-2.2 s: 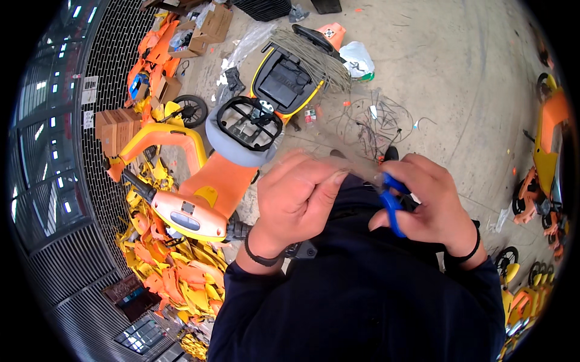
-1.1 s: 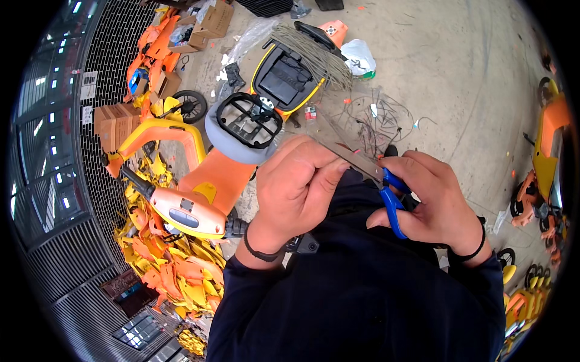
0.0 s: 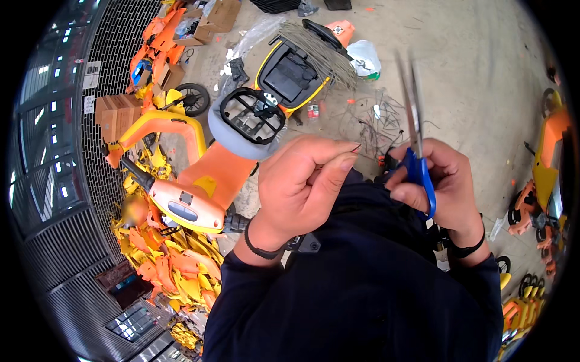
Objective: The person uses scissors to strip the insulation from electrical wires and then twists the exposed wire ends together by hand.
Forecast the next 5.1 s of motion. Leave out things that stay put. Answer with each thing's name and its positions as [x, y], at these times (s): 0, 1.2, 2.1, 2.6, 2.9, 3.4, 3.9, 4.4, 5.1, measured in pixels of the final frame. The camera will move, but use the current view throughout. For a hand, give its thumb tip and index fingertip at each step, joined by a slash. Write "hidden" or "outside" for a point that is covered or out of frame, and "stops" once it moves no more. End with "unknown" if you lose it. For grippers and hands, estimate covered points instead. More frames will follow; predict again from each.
blue-handled scissors: [416, 145] [418, 116] [416, 117] [409, 137] [376, 171] [420, 143] [376, 176] [366, 183] [368, 178]
thin red and black wires: [357, 150] [371, 152] [367, 159] [350, 177] [352, 178] [342, 199] [329, 200] [332, 206] [332, 200]
left hand: [348, 158]/[344, 145] [364, 164]/[361, 144] [360, 162]/[367, 138] [340, 155]/[329, 137] [341, 160]/[324, 147] [331, 173]/[316, 160] [313, 174]/[304, 161] [324, 175]/[313, 157] [327, 176]/[315, 160]
right hand: [389, 198]/[392, 161] [378, 160]/[383, 116] [373, 163]/[376, 118] [385, 190]/[387, 141] [366, 218]/[377, 171] [394, 173]/[406, 143] [372, 235]/[380, 180] [362, 233]/[371, 179] [361, 228]/[372, 177]

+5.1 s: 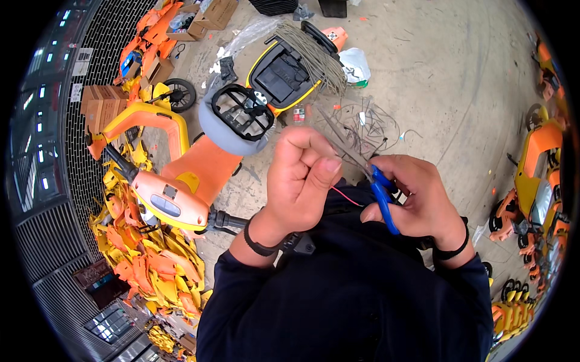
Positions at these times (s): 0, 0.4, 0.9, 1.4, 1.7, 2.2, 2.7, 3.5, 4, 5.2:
blue-handled scissors: [369, 170] [387, 163] [473, 119] [384, 126] [372, 121] [321, 111] [287, 87] [299, 95] [292, 92] [292, 92]
thin red and black wires: [338, 187] [350, 185] [306, 187] [328, 183] [324, 170] [266, 190] [242, 209] [248, 208] [275, 166] [400, 203]
left hand: [334, 163]/[323, 147] [353, 153]/[338, 141] [291, 155]/[280, 144] [320, 167]/[307, 132] [321, 158]/[309, 130] [256, 182]/[250, 169] [232, 201]/[229, 197] [239, 201]/[236, 194] [264, 152]/[257, 131] [398, 181]/[396, 121]
right hand: [361, 219]/[373, 169] [378, 213]/[388, 163] [464, 150]/[456, 123] [384, 169]/[391, 121] [386, 147]/[381, 120] [330, 124]/[329, 111] [293, 98]/[294, 89] [303, 104]/[308, 98] [307, 132]/[304, 136] [433, 182]/[416, 176]

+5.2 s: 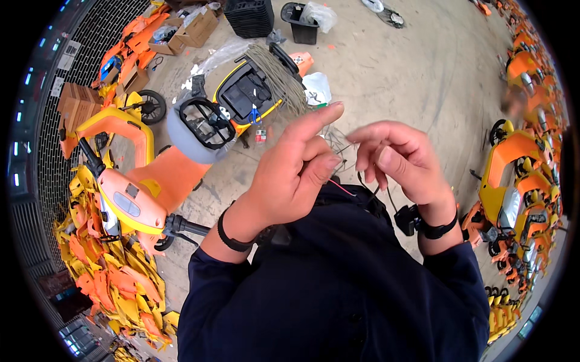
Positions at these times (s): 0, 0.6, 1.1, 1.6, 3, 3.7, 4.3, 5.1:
thin red and black wires: [337, 179] [372, 150] [376, 160] [384, 148] [400, 165] [393, 170] [393, 168] [391, 163]
left hand: [334, 159]/[327, 105] [368, 146]/[374, 120] [339, 105]/[345, 100] [381, 157]/[379, 143] [389, 167]/[400, 149] [380, 166]/[394, 158] [384, 172]/[390, 162] [385, 163]/[387, 155]
right hand: [368, 158]/[353, 158] [384, 145]/[381, 146] [387, 149]/[381, 156] [398, 133]/[388, 145] [402, 179]/[393, 182] [395, 178]/[400, 182] [398, 180]/[401, 184] [395, 173]/[402, 178]

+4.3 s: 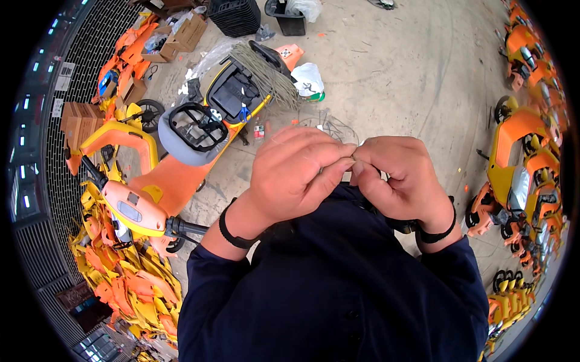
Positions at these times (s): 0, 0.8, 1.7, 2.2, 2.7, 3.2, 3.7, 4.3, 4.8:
thin red and black wires: [353, 157] [351, 151] [345, 145] [344, 149] [349, 141] [347, 145] [358, 148] [349, 136] [345, 138]
left hand: [344, 162]/[346, 151] [344, 152]/[343, 144] [337, 147]/[338, 141] [340, 147]/[337, 140] [340, 143]/[344, 135] [344, 145]/[343, 135] [351, 161]/[354, 139] [345, 138]/[337, 138] [338, 135]/[326, 144]
right hand: [361, 170]/[364, 174] [358, 162]/[366, 167] [352, 159]/[360, 160] [351, 163]/[361, 164] [357, 150]/[371, 155] [363, 161]/[360, 167] [373, 159]/[365, 170] [356, 145]/[353, 135] [353, 153]/[350, 139]

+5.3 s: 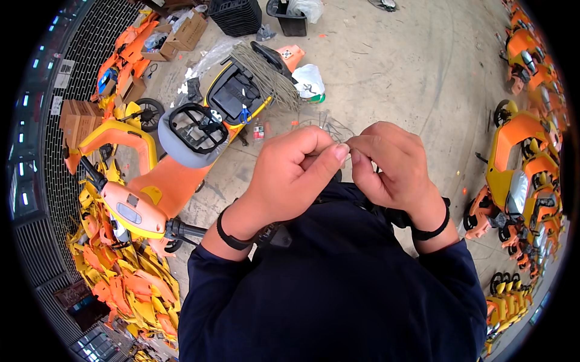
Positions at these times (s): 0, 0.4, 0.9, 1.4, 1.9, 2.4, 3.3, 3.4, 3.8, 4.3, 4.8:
thin red and black wires: [349, 149] [356, 159] [355, 164] [355, 164] [357, 168] [354, 174] stops
left hand: [340, 153]/[328, 160] [341, 156]/[337, 155] [342, 165]/[333, 162] [344, 169]/[336, 166] [348, 166]/[338, 164] [346, 173]/[343, 161] [344, 168]/[350, 161] [345, 170]/[347, 165] [344, 179]/[348, 167] [346, 175]/[350, 170] [348, 176]/[349, 167]
right hand: [359, 154]/[353, 148] [372, 164]/[358, 173] [354, 167]/[354, 154] [364, 169]/[356, 168] [374, 171]/[359, 185] [365, 190]/[359, 206] [356, 178]/[364, 185] [355, 180]/[364, 187] [360, 186]/[365, 192] stops

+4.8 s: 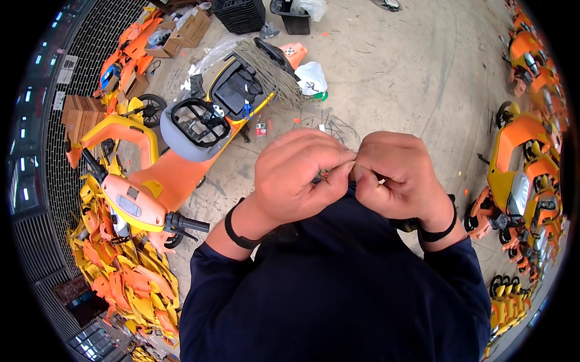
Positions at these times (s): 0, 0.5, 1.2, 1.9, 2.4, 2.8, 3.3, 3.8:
thin red and black wires: [354, 161] [356, 165] [361, 162] [362, 160] [357, 148] [351, 147] [346, 163] [344, 163]
left hand: [349, 164]/[350, 154] [350, 165]/[357, 145] [349, 167]/[355, 156] [343, 165]/[358, 157] [349, 158]/[353, 140] [346, 153]/[346, 137] [340, 160]/[342, 149] [340, 161]/[341, 149]
right hand: [363, 173]/[367, 177] [372, 181]/[370, 189] [374, 170]/[375, 173] [372, 168]/[363, 185] [365, 160]/[358, 154] [355, 160]/[354, 149] [353, 171]/[353, 164] [352, 173]/[353, 164]

